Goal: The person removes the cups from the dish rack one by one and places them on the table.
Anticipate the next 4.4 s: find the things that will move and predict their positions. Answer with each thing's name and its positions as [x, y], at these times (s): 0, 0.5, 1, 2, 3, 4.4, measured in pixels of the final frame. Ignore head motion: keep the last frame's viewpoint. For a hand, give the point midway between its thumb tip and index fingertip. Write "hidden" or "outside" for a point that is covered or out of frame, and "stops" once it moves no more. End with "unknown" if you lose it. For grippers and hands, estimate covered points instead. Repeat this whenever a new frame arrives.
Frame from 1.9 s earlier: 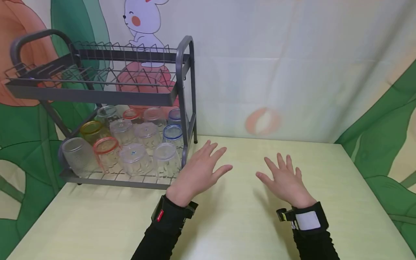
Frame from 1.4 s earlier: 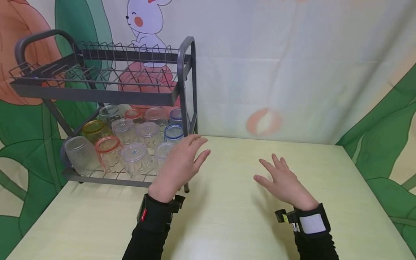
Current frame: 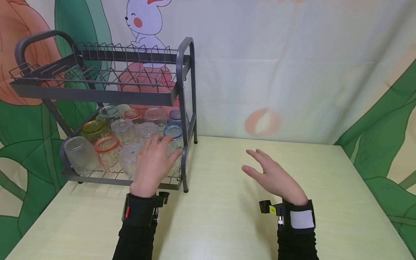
clear glass cup: [171, 162] [171, 162] [171, 158] [168, 156] [169, 154] [188, 153]
left hand: [176, 144] [175, 145] [174, 143] [164, 137] [165, 134] [176, 134]
right hand: [237, 155] [234, 156] [230, 157] [222, 151] [208, 150] [202, 144]

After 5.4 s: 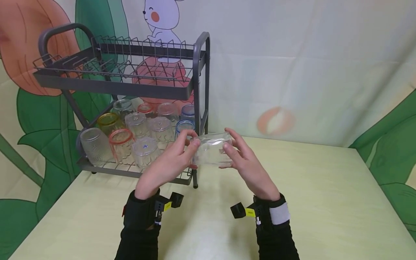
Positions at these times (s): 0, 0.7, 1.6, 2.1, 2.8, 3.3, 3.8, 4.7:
clear glass cup: [213, 149] [213, 150] [231, 145] [236, 138] [242, 142] [238, 142] [238, 143] [237, 146]
clear faceted glass cup: [146, 154] [146, 154] [146, 154] [146, 154] [149, 149] [151, 147] stops
left hand: [196, 138] [199, 142] [183, 140] [156, 135] [155, 140] stops
right hand: [218, 135] [218, 137] [232, 131] [232, 126] [234, 129] [227, 132] [226, 134] [223, 129]

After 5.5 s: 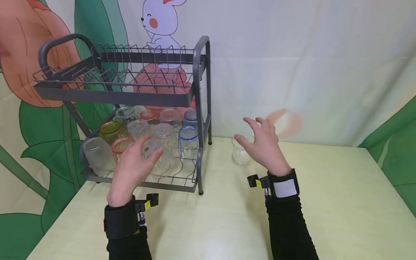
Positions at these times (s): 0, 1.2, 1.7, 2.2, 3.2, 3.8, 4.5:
clear faceted glass cup: [156, 155] [181, 154] [196, 155] [204, 153] [217, 147] [224, 147] [227, 147]
left hand: [158, 140] [169, 134] [183, 134] [186, 132] [198, 129] [205, 132] [208, 134]
right hand: [232, 128] [236, 146] [226, 150] [222, 151] [219, 143] [223, 140] [224, 141]

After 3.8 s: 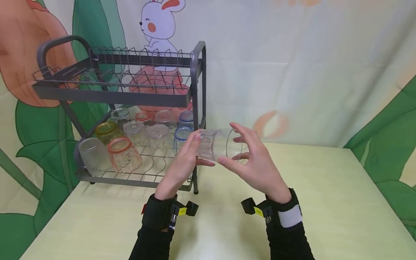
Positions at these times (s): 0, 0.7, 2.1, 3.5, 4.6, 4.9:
clear faceted glass cup: [219, 145] [216, 145] [237, 146] [254, 154] [256, 150] [256, 151]
left hand: [201, 132] [203, 134] [184, 140] [144, 142] [137, 143] [137, 144]
right hand: [218, 140] [219, 140] [234, 140] [244, 145] [244, 141] [244, 141]

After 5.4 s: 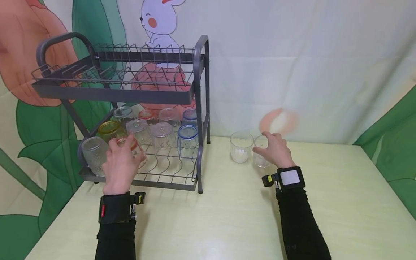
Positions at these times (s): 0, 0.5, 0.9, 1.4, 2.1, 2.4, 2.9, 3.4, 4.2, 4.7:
pink tinted glass cup: [132, 149] [137, 150] [143, 149] [150, 151] [161, 153] [169, 153] [181, 154] [194, 154] [200, 155] [203, 156]
left hand: [142, 142] [144, 142] [145, 139] [148, 138] [156, 138] [163, 141] [173, 141] [182, 141] [187, 140] [186, 142]
right hand: [248, 139] [248, 137] [248, 131] [252, 126] [247, 129] [242, 133] [229, 139] [211, 148] [202, 149] [202, 151]

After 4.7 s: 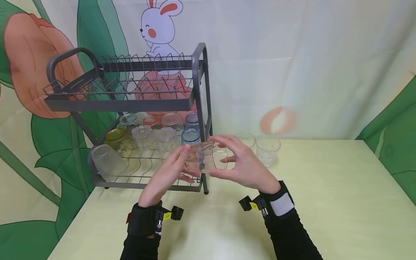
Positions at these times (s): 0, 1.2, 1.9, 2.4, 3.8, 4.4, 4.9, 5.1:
pink tinted glass cup: [205, 157] [241, 150] [267, 148] [282, 148] [292, 150] [292, 150] [290, 151] [289, 152]
left hand: [189, 145] [165, 143] [141, 144] [127, 142] [119, 145] stops
right hand: [204, 152] [231, 146] [252, 142] [267, 141] [277, 142] [277, 141] [273, 141] [273, 141]

